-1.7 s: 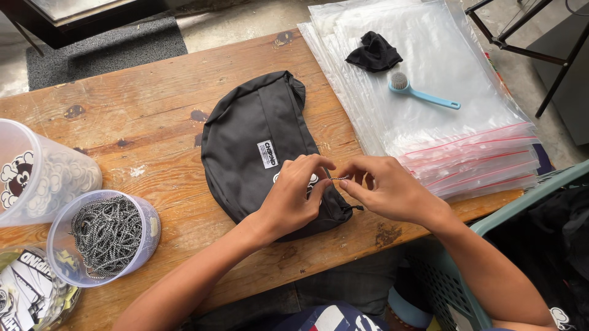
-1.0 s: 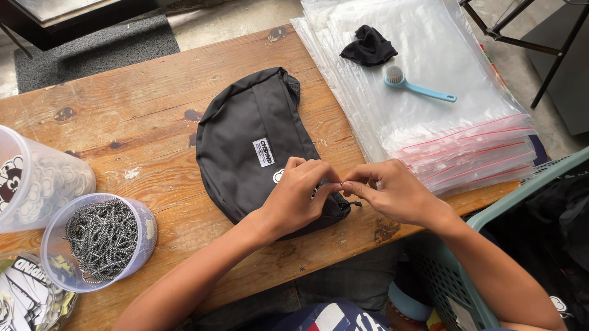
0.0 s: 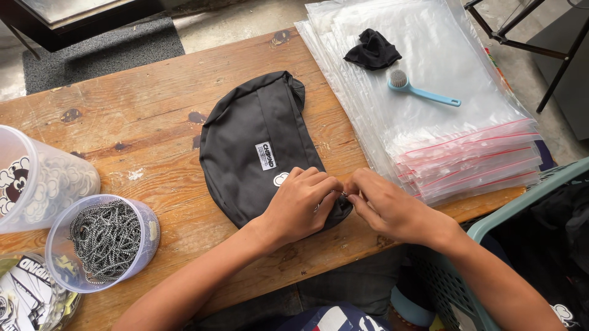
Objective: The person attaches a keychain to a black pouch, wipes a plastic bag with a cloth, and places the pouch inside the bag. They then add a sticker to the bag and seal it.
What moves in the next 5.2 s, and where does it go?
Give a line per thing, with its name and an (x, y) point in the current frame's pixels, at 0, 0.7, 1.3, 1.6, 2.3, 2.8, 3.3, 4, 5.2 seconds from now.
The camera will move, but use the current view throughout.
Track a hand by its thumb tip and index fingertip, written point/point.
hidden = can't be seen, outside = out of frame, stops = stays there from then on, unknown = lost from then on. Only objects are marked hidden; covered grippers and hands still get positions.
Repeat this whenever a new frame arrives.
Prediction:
skull tag keychain: (287, 182) (312, 198) (318, 195) stops
right hand: (353, 202)/(354, 206) (356, 193)/(356, 196) (357, 191)/(358, 193) (356, 191)/(356, 194) (356, 191)/(356, 195) (356, 191)/(357, 194) (358, 191)/(358, 192) (358, 191)/(358, 194) (352, 208)/(360, 210)

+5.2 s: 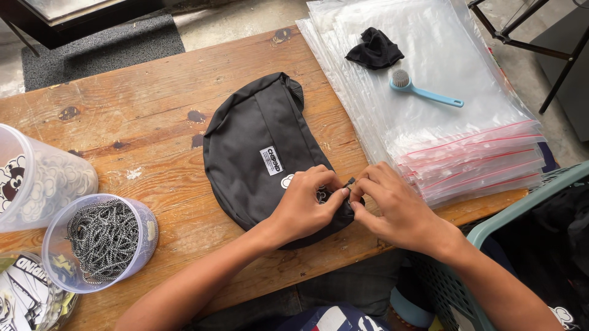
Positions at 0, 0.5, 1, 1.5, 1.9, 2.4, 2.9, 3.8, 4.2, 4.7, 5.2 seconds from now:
skull tag keychain: (321, 194) (318, 196) (320, 202) (323, 202) (329, 199) (331, 200) (331, 203) stops
left hand: (344, 197)/(345, 199) (331, 184)/(337, 177) (316, 211)/(324, 200) (321, 202)/(345, 194) (335, 196)/(342, 193) (344, 197)/(345, 196) (341, 193)/(341, 197) (341, 203)/(338, 200) (341, 195)/(352, 190) (343, 196)/(344, 197) (337, 198)/(335, 205)
right hand: (353, 210)/(360, 211) (359, 205)/(364, 208) (360, 195)/(360, 199) (358, 195)/(351, 190) (351, 187)/(346, 176) (350, 188)/(345, 180) (348, 194)/(341, 191) (349, 200)/(349, 200) (350, 196)/(347, 198) (350, 193)/(345, 196) (353, 192)/(352, 197)

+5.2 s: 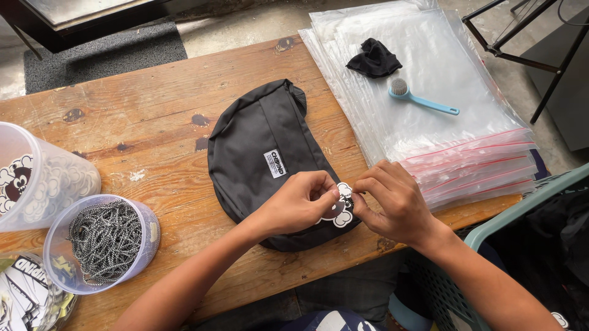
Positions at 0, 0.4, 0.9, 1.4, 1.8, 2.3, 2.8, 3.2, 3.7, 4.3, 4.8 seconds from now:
skull tag keychain: (336, 207) (337, 209) (336, 209) (338, 208) (336, 207) (338, 208) (338, 209) (341, 209) (338, 208) (332, 205) (482, 291)
left hand: (339, 200)/(337, 207) (346, 198)/(348, 201) (344, 200)/(348, 201) (343, 197)/(345, 203) (342, 199)/(342, 200) (344, 198)/(343, 201) (346, 197)/(348, 202) (345, 192)/(348, 194) (340, 194)/(341, 194) (330, 188)/(331, 185) (334, 258)/(335, 240)
right hand: (355, 194)/(354, 200) (348, 202)/(349, 208) (354, 196)/(351, 206) (353, 198)/(353, 200) (352, 198)/(351, 202) (352, 196)/(351, 197) (356, 195)/(356, 195) (358, 189)/(355, 191) (355, 192)/(347, 194) (340, 223)/(336, 191) (305, 206)/(306, 176)

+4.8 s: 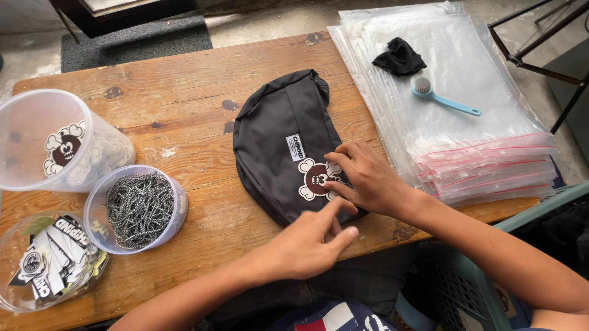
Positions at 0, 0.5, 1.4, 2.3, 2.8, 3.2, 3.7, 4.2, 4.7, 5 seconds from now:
black pouch: (294, 147) (292, 148) (316, 150) outside (532, 324) (505, 297) stops
light blue brush: (445, 101) (445, 101) (445, 101) (445, 101) (445, 101) (445, 101) (438, 93) (396, 48) (447, 63) (419, 83)
black cloth: (399, 58) (399, 58) (399, 58) (399, 58) (399, 58) (399, 58) (399, 58) (380, 68) (434, 83) (428, 81)
clear plastic zip bag: hidden hidden hidden hidden hidden hidden (430, 118) (435, 115) (329, 120) (306, 125)
left hand: (357, 236)/(357, 222) (339, 245)/(334, 211) (249, 191)/(243, 182) (535, 278)/(532, 267) (532, 286)/(546, 274) (414, 171)/(436, 158) (413, 162)/(417, 162) (415, 165)/(401, 167) (284, 181)/(273, 187) (274, 202)/(259, 204)
right hand: (327, 190)/(330, 162) (307, 135)/(314, 117) (372, 131)/(384, 137) outside outside (483, 152)/(488, 143) (449, 107)/(450, 103) (383, 83)/(400, 70) (438, 94)/(454, 85) (430, 96)/(446, 84)

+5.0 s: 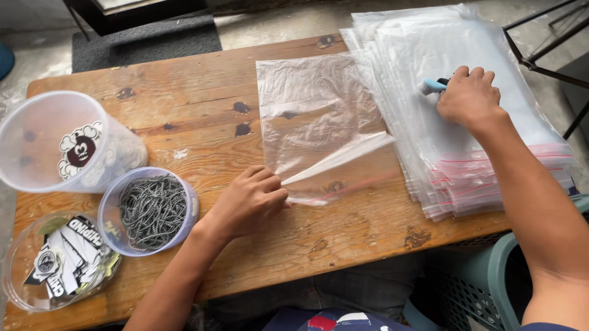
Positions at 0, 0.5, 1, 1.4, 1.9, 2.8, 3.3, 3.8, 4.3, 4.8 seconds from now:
black cloth: (445, 85) (445, 75) (422, 101) (270, 165) (278, 229) (262, 78) (306, 66) (295, 179) (300, 176) (297, 171)
clear plastic zip bag: (324, 129) (318, 133) (320, 135) (311, 131) stops
left hand: (292, 206)/(277, 207) (298, 205)/(288, 201) (293, 178)/(295, 160) (254, 170)/(271, 144) (257, 182)/(267, 143) (274, 190)/(257, 146) (283, 189)/(269, 154) (289, 197)/(274, 158) (290, 197)/(287, 160) (281, 184)/(284, 151)
right hand: (448, 100)/(463, 88) (428, 84)/(443, 103) (419, 98)/(439, 84) (274, 174)/(266, 156) (289, 241)/(280, 237) (266, 83)/(270, 80) (316, 78)/(310, 69) (303, 196)/(296, 189) (309, 201)/(305, 197) (313, 189)/(301, 172)

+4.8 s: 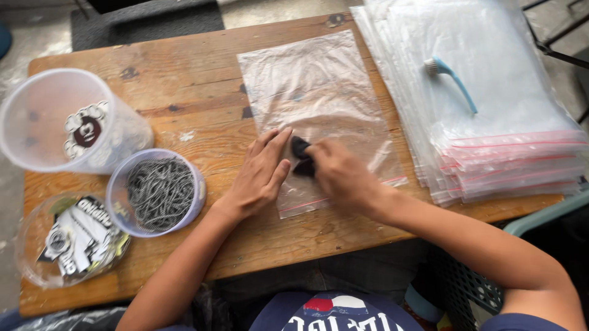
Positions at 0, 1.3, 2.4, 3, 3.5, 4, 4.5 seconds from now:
black cloth: (304, 156) (292, 152) (410, 134) (279, 172) (281, 159) (260, 61) (319, 60)
clear plastic zip bag: (319, 121) (319, 121) (318, 144) (319, 137) stops
left hand: (288, 168)/(292, 135) (257, 156)/(257, 127) (281, 160)/(283, 132) (268, 161)/(281, 131) (265, 171)/(253, 119) (289, 184)/(263, 126) (287, 189)/(279, 133)
right hand: (320, 174)/(309, 157) (282, 164)/(295, 143) (405, 134)/(415, 116) (292, 195)/(279, 192) (289, 174)/(277, 165) (266, 61)/(264, 54) (332, 68)/(328, 59)

